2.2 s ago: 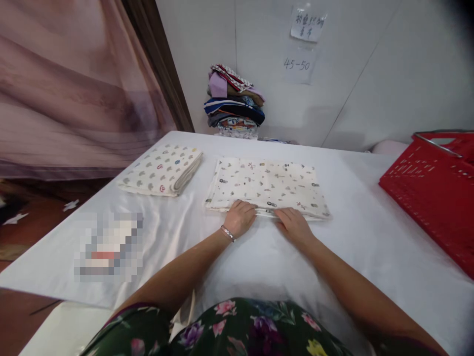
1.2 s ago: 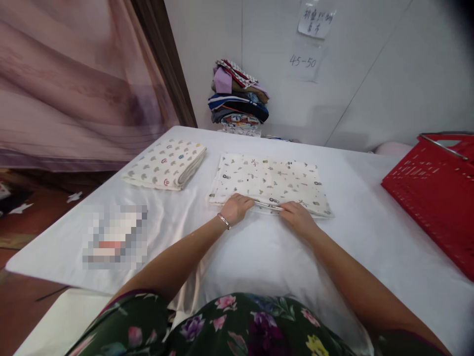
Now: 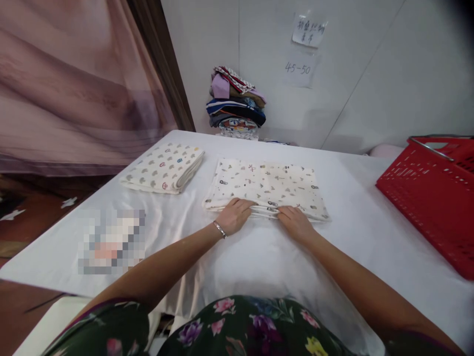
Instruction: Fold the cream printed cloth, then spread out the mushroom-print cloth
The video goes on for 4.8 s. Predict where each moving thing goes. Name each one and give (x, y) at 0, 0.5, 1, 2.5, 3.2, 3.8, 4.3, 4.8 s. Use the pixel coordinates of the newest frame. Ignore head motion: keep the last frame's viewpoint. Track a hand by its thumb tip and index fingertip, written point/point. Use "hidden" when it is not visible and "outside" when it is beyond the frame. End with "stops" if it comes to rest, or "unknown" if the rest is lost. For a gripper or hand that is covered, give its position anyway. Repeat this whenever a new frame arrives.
left hand: (248, 214)/(250, 217) (249, 209)/(251, 211) (248, 218)/(252, 219) (233, 214)/(236, 214) (210, 211)/(215, 210) (206, 211)/(210, 210) (209, 208)/(206, 204) (213, 207)/(205, 201)
right hand: (281, 220)/(277, 221) (280, 216)/(274, 213) (276, 221)/(268, 214) (252, 217)/(248, 212) (251, 218)/(246, 215) (250, 221)/(239, 214) (245, 221)/(237, 216) (223, 214)/(219, 209)

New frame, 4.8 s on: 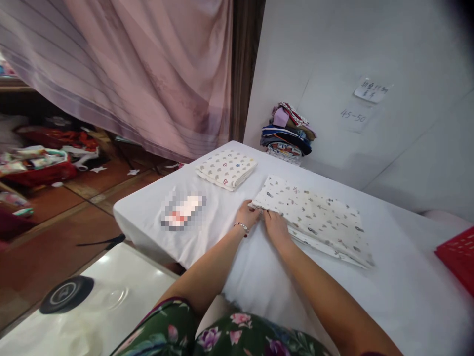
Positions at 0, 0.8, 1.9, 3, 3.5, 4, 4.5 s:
left hand: (261, 210)/(253, 202) (257, 208)/(255, 204) (256, 202)/(254, 201) stops
right hand: (268, 219)/(263, 213) (264, 211)/(262, 207) (291, 225)/(286, 216) (315, 244)/(310, 242) (317, 245)/(310, 246) (314, 245)/(310, 245) (316, 244)/(310, 240)

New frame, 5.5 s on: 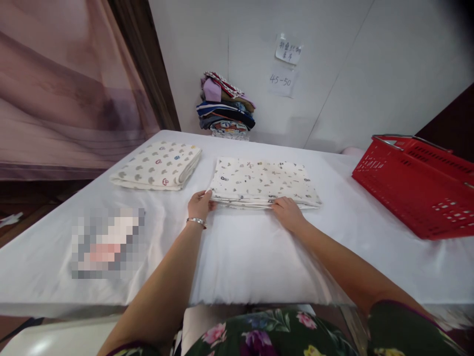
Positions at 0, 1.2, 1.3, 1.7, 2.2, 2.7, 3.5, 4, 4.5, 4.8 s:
left hand: (211, 191)/(208, 192) (211, 190)/(209, 191) (211, 191)/(209, 191) (210, 190)/(208, 191) (210, 191)/(204, 190) (214, 196)/(207, 188) (217, 195)/(209, 184) (217, 196)/(211, 185) (207, 192)/(196, 183) (202, 194)/(191, 186)
right hand: (275, 209)/(272, 210) (274, 210)/(272, 212) (273, 211)/(272, 213) (272, 208)/(271, 211) (272, 210)/(271, 213) (272, 211)/(269, 214) (273, 210)/(270, 213) (274, 208)/(271, 211) (272, 213)/(270, 215) (268, 218)/(266, 219)

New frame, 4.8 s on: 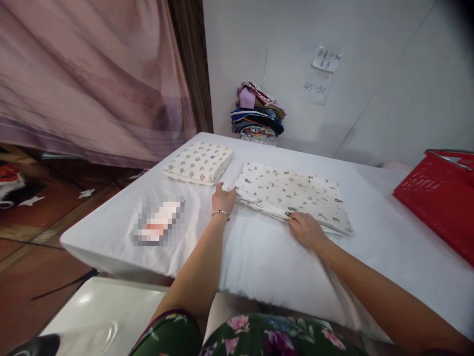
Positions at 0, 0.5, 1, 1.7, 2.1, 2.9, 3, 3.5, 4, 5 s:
cream printed cloth: (290, 194) (291, 195) (288, 196) (288, 198) (284, 195) (285, 194) (286, 194) (285, 194) (287, 199) (287, 204)
left hand: (233, 191)/(224, 183) (232, 192)/(222, 183) (228, 194)/(223, 182) (227, 195)/(224, 185) (228, 194)/(225, 186) (227, 191)/(224, 185) (227, 192)/(224, 184) (227, 195)/(225, 187) (228, 196)/(226, 189) (266, 215)/(267, 215)
right hand: (293, 223)/(290, 224) (296, 223)/(286, 216) (291, 228)/(281, 220) (286, 231)/(280, 229) (287, 228)/(280, 222) (318, 233)/(310, 227) (320, 234)/(312, 228) (324, 237)/(315, 234) (325, 245)/(312, 237) (339, 207)/(337, 202)

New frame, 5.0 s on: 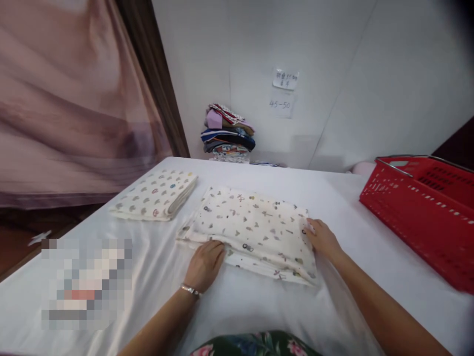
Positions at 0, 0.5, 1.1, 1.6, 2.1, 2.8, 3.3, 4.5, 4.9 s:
cream printed cloth: (250, 233) (249, 228) (255, 231) (253, 231) (254, 230) (255, 225) (254, 220) stops
left hand: (223, 253)/(227, 251) (215, 241)/(219, 231) (230, 191)/(230, 191) (235, 232)/(239, 222) (238, 227)/(238, 213) (240, 221)/(241, 212) (233, 252)/(235, 245) (229, 233)/(236, 231) (224, 244)/(235, 240)
right hand: (306, 227)/(305, 221) (286, 269)/(280, 258) (292, 205)/(291, 208) (278, 242)/(272, 234) (275, 240)/(272, 225) (272, 238)/(267, 223) (285, 262)/(276, 247) (288, 248)/(280, 245) (287, 264)/(279, 261)

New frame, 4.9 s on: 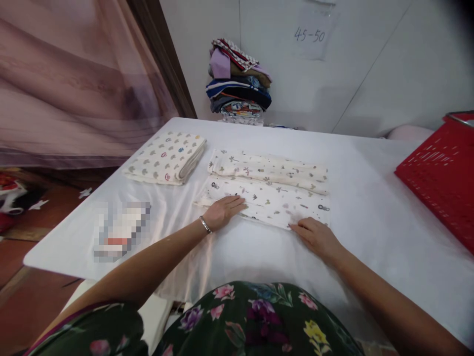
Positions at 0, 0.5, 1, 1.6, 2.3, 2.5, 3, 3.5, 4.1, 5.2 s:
left hand: (235, 209)/(246, 207) (234, 212)/(244, 209) (236, 213)/(242, 212) (237, 206)/(238, 205) (238, 216)/(242, 214) (238, 212)/(239, 214) (236, 212)/(239, 214) (242, 193)/(242, 195) (257, 203)/(257, 199) (258, 205)/(258, 204)
right hand: (299, 232)/(290, 228) (300, 232)/(290, 227) (303, 232)/(292, 226) (308, 227)/(298, 225) (300, 233)/(297, 232) (304, 230)/(298, 230) (305, 232)/(297, 229) (309, 216)/(299, 211) (287, 213)/(287, 209) (291, 212)/(286, 209)

